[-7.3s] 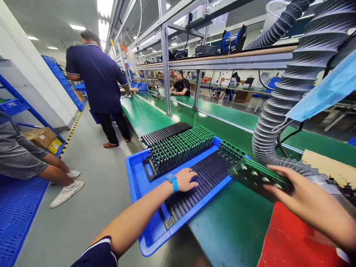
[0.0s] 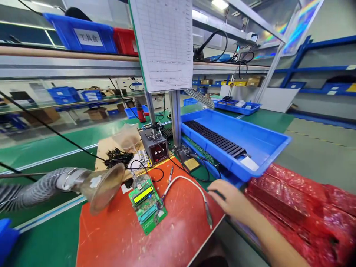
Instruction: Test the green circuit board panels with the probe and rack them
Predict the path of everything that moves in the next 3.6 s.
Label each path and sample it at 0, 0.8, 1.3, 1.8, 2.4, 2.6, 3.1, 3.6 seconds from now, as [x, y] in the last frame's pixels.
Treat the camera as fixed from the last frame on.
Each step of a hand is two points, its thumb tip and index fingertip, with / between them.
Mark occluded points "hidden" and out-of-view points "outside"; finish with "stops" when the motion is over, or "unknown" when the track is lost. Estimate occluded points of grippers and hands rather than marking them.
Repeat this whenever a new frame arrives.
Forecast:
white paper slip: [250, 163] [188, 211] [147, 242] [151, 244] [162, 246] [161, 249] stops
ballpoint pen: [171, 175] [171, 175] [171, 175] [172, 179] [173, 215] [171, 222] [167, 235] [170, 232]

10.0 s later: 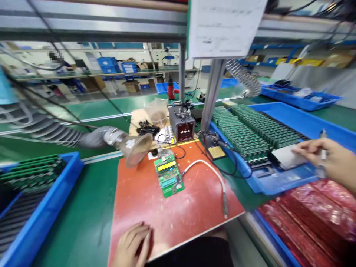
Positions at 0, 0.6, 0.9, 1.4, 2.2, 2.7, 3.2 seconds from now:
ballpoint pen: [323, 154] [211, 195] [192, 207] [187, 211] [189, 210] stops
white paper slip: [289, 156] [177, 218] [177, 218] [174, 222] [175, 220] stops
left hand: [149, 240]/[152, 233] [176, 266]/[175, 237] [177, 264]/[176, 236] [176, 260]/[175, 236] [175, 258]/[176, 235] stops
right hand: [289, 149]/[306, 155] [194, 186]/[201, 186] [185, 198]/[180, 205] [168, 213]/[178, 222] [171, 211]/[181, 220] [171, 209]/[181, 218] [171, 207]/[181, 218]

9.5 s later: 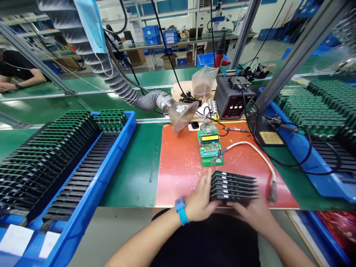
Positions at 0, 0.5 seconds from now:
stack of green circuit board panels: [234, 187] [226, 188]
left hand: [221, 205]/[211, 169] [221, 186]/[218, 181]
right hand: [228, 200]/[228, 188] [255, 218]/[235, 214]

